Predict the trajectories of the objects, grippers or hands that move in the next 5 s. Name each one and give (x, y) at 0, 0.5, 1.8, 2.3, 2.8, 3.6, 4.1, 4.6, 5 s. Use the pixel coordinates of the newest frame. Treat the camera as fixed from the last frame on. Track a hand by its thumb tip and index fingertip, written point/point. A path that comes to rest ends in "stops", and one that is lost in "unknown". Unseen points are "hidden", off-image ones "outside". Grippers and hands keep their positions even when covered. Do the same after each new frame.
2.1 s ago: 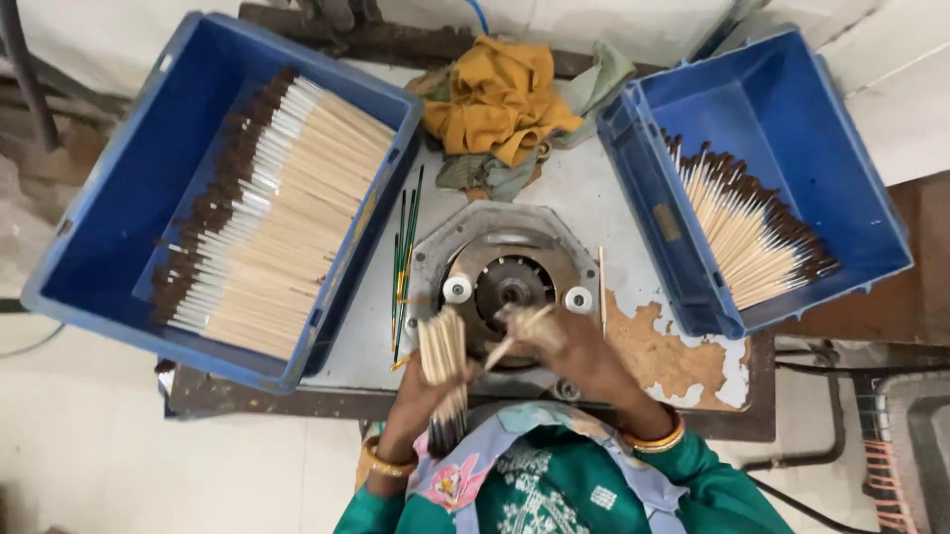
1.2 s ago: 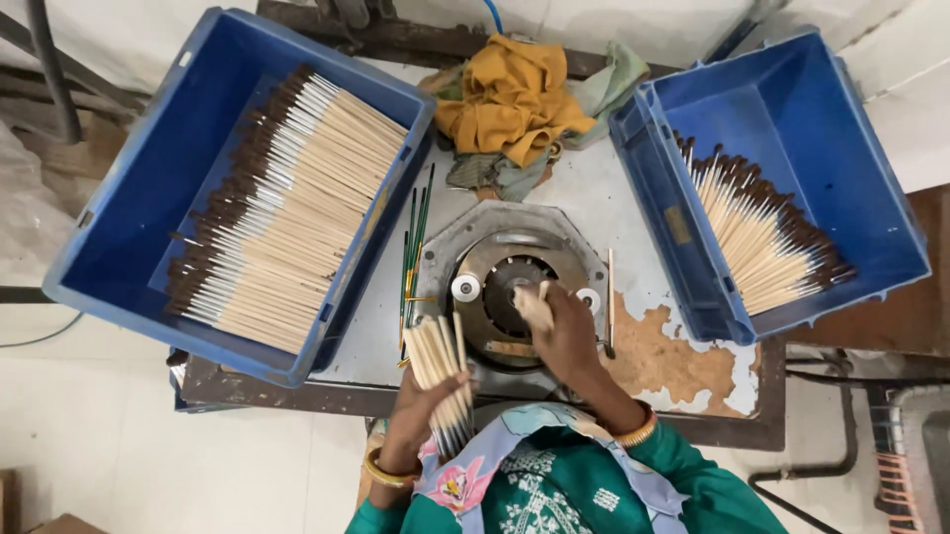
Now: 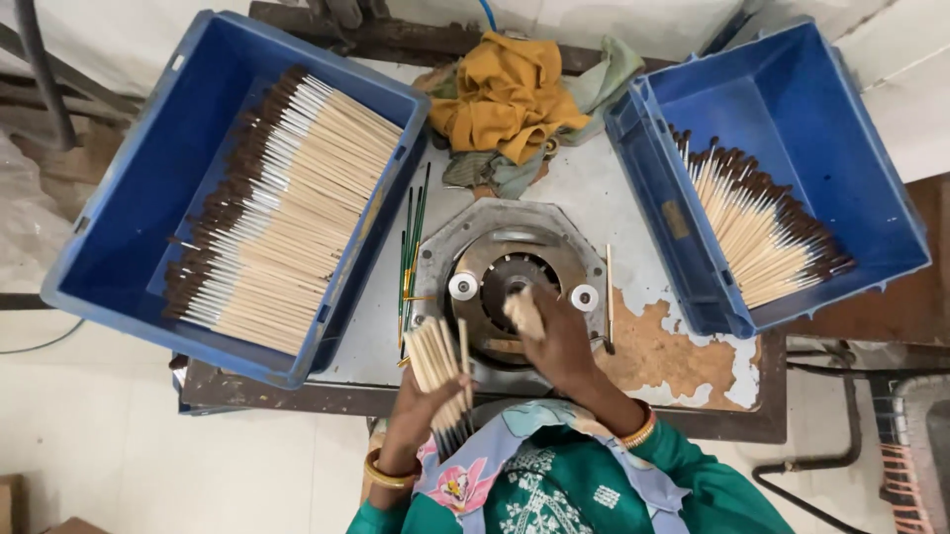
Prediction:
small bunch of wooden paintbrushes: (528, 316) (546, 314) (542, 311) (543, 309) (563, 319) (535, 325) (544, 313) (525, 305) (624, 282)
left hand: (463, 374)/(454, 353) (451, 363)/(451, 354) (452, 365)/(452, 357) (461, 370)/(458, 357) (465, 364)/(465, 360) (467, 373)/(460, 356) (465, 369)/(458, 346) (448, 362)/(444, 347) (446, 365)/(435, 340)
right hand: (518, 318)/(520, 297) (543, 319)/(535, 289) (539, 321)/(535, 278) (538, 316)/(537, 288) (559, 329)/(555, 302) (529, 327)/(519, 306) (539, 320)/(534, 284) (522, 314)/(520, 283) (640, 286)/(641, 251)

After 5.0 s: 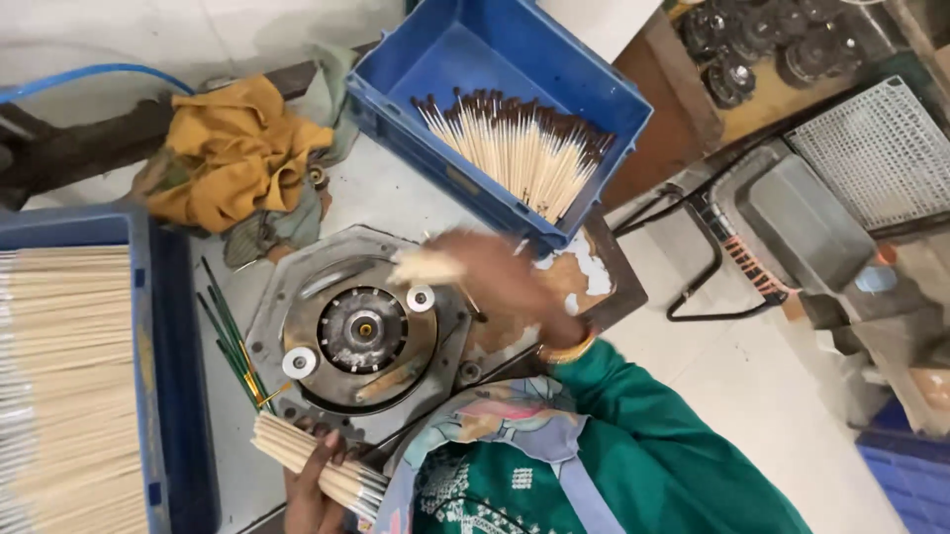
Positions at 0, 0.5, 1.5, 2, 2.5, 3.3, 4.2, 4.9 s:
large bundle of wooden paintbrushes: (324, 464) outside outside outside outside (329, 459) (324, 481) (331, 473)
small bunch of wooden paintbrushes: (445, 268) (566, 174) hidden hidden hidden hidden hidden hidden
small bunch of wooden paintbrushes: hidden hidden hidden hidden hidden hidden (369, 335) (359, 413)
left hand: (333, 441)/(312, 421) outside (38, 316)/(27, 314) outside outside (336, 444)/(320, 415) (307, 455)/(290, 436) (351, 460)/(313, 427)
right hand: (462, 263)/(442, 233) (513, 178)/(512, 176) unknown

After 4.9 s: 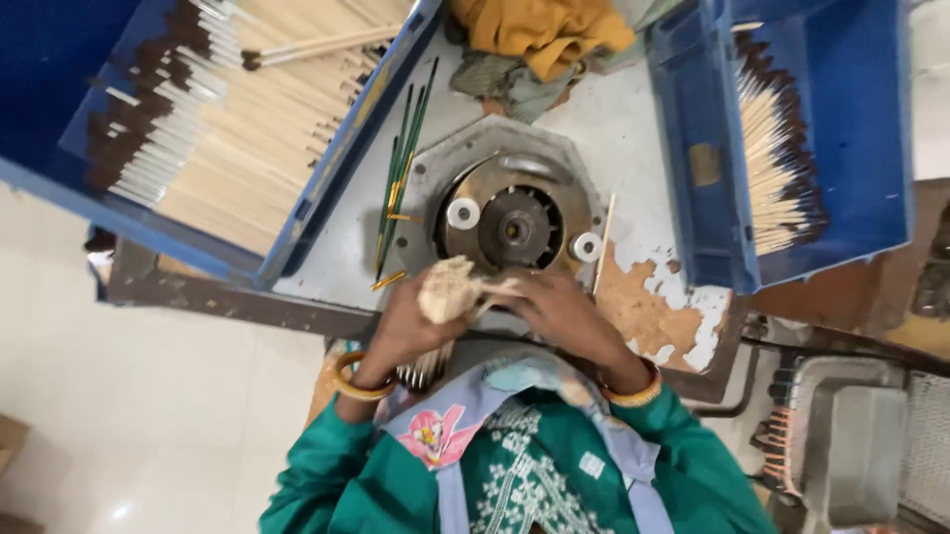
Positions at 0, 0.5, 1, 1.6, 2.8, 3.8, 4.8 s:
large bundle of wooden paintbrushes: (438, 314) (412, 310) (425, 302) (418, 308) (423, 315) (427, 307) (434, 291)
small bunch of wooden paintbrushes: (505, 292) (539, 239) (536, 259) (545, 242) (540, 251) (540, 251) (584, 252)
left hand: (461, 319)/(451, 268) (426, 276)/(417, 249) (452, 296)/(439, 256) (428, 276)/(414, 247) (431, 279)/(419, 250) (442, 272)/(438, 254) (463, 287)/(451, 257)
right hand: (517, 297)/(512, 275) (536, 242)/(545, 227) (517, 257)/(516, 244) (546, 252)/(554, 223) (542, 256)/(551, 223) (545, 251)/(544, 227) (559, 275)/(549, 254)

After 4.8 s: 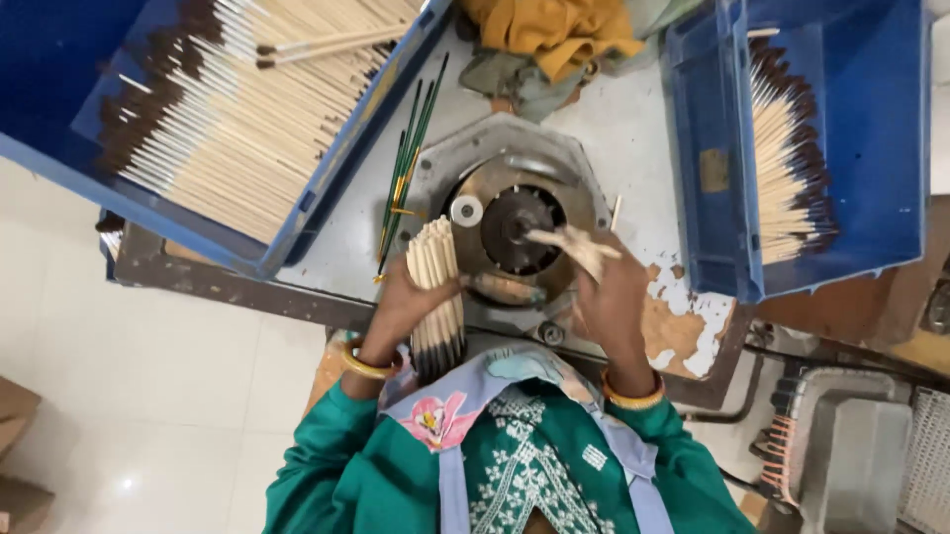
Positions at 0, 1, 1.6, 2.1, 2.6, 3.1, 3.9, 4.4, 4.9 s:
large bundle of wooden paintbrushes: (435, 294) (458, 299) (425, 308) (441, 301) (432, 309) (428, 309) (420, 316) (426, 313) (427, 311)
small bunch of wooden paintbrushes: (582, 252) (502, 300) (538, 252) (520, 274) (539, 256) (535, 249) (537, 262) (530, 265) (538, 257)
left hand: (463, 289)/(451, 260) (471, 313)/(467, 262) (441, 286)/(429, 258) (464, 305)/(457, 270) (443, 283)/(435, 262) (446, 294)/(430, 265) (436, 288)/(432, 270) (449, 304)/(442, 264) (444, 284)/(440, 261)
right hand: (558, 275)/(548, 255) (507, 301)/(509, 270) (533, 259)/(537, 234) (513, 287)/(510, 250) (541, 252)/(533, 226) (533, 252)/(529, 229) (530, 259)/(534, 226) (525, 261)/(525, 239) (537, 258)/(532, 228)

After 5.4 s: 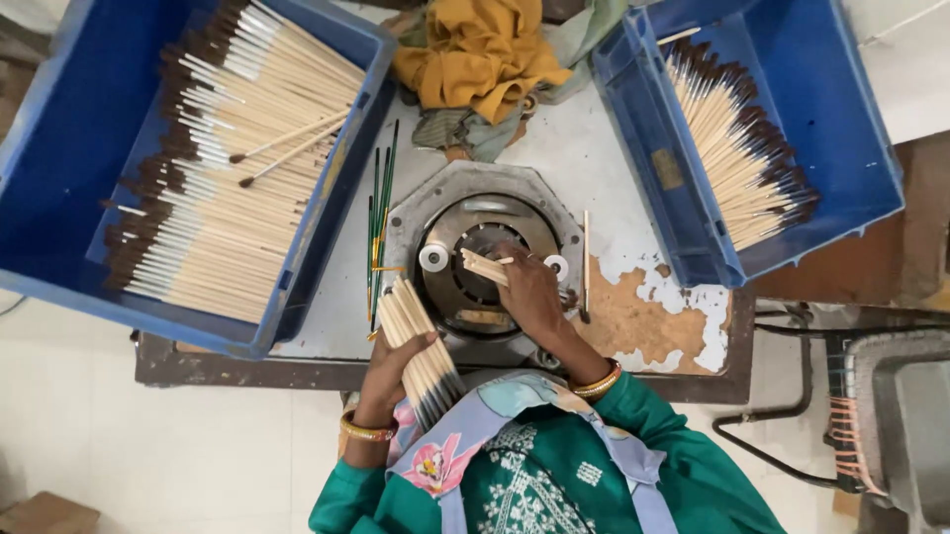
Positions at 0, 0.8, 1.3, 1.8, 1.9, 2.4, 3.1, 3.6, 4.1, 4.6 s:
small bunch of wooden paintbrushes: (509, 276) (518, 281) (515, 279) (530, 283) (527, 282) (515, 282) (527, 278) (517, 269) (524, 283) (517, 282)
right hand: (505, 278)/(501, 254) (511, 284)/(508, 255) (506, 279)/(511, 262) (523, 284)/(511, 255) (520, 291)/(511, 256) (506, 284)/(508, 256) (515, 290)/(510, 257) (506, 276)/(508, 256) (523, 281)/(516, 256) (506, 287)/(511, 251)

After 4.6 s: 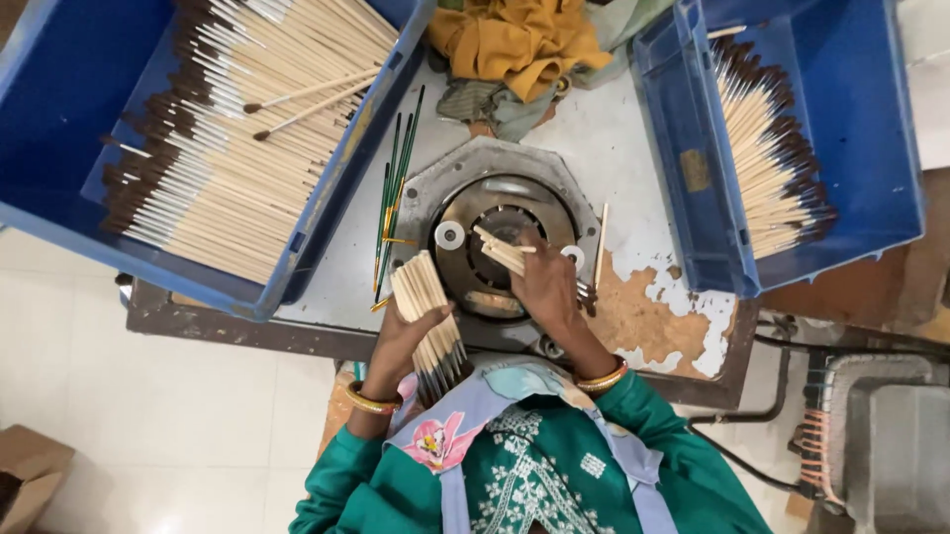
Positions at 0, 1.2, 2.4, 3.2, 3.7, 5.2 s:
large bundle of wooden paintbrushes: (430, 326) (424, 326) (422, 313) (405, 310) (407, 315) (423, 311)
small bunch of wooden paintbrushes: (527, 266) (527, 264) (521, 254) (759, 178) hidden hidden
small bunch of wooden paintbrushes: hidden hidden hidden hidden (580, 221) (528, 227)
left hand: (441, 309)/(432, 288) (440, 311)/(431, 288) (436, 329)/(433, 298) (429, 310)/(418, 286) (424, 298)/(420, 290) (436, 288)/(436, 268)
right hand: (516, 270)/(524, 233) (516, 269)/(524, 233) (511, 255)/(514, 224) (746, 192)/(740, 164) (598, 244)/(592, 244) (529, 240)/(532, 226)

